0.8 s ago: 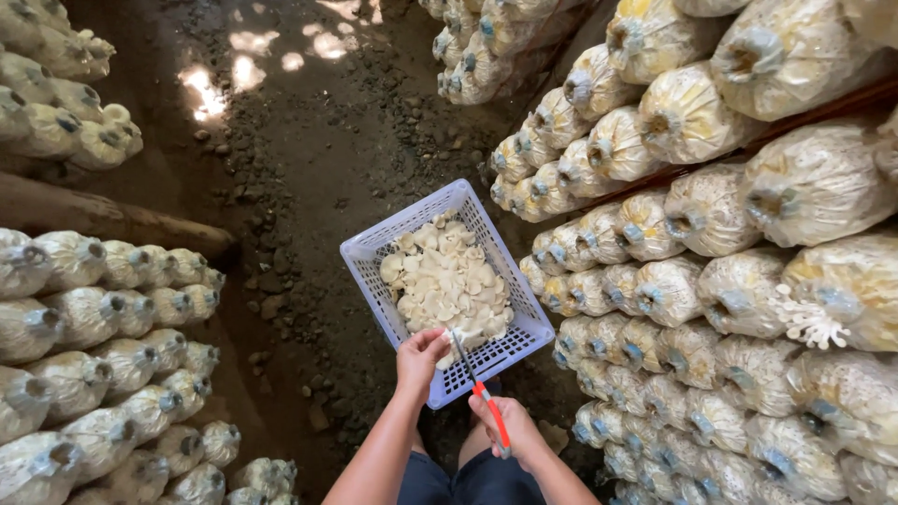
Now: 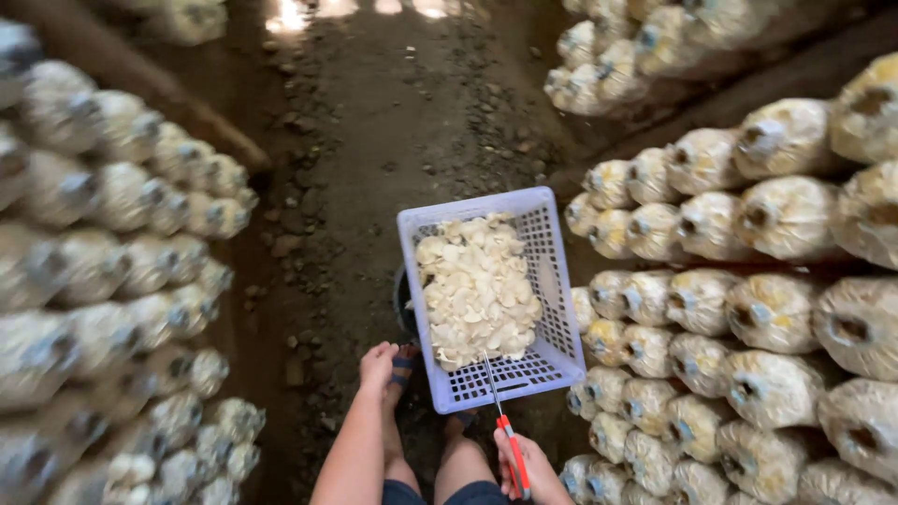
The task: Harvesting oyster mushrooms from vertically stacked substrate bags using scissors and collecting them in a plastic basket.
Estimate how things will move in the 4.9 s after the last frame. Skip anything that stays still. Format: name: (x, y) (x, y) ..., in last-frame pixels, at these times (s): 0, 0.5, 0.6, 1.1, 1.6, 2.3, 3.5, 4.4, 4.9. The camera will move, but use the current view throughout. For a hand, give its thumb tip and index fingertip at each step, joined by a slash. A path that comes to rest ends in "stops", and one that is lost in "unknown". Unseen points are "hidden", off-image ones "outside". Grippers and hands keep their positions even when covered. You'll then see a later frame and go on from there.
red-handled scissors: (504, 424) (447, 447) outside outside outside outside outside outside (409, 473)
cream oyster mushroom cluster: hidden hidden hidden outside outside outside outside outside (369, 425)
left hand: (397, 342)/(390, 340) outside outside outside outside outside outside outside (370, 428)/(361, 421)
right hand: (495, 428)/(501, 457) (441, 460)/(472, 468) outside outside outside outside outside outside (401, 486)/(427, 504)

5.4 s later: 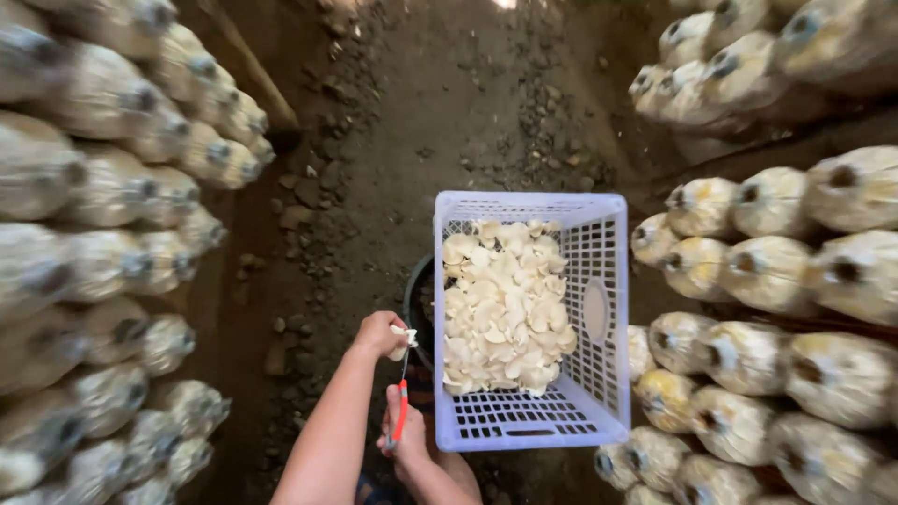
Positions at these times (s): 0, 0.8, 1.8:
red-handled scissors: (403, 389) (409, 378) (422, 384)
cream oyster mushroom cluster: (404, 337) (415, 320) (411, 329)
left hand: (407, 342)/(404, 332) (411, 313)/(420, 312) (415, 333)/(413, 322)
right hand: (391, 384)/(388, 419) (399, 372)/(394, 403) (419, 371)/(405, 403)

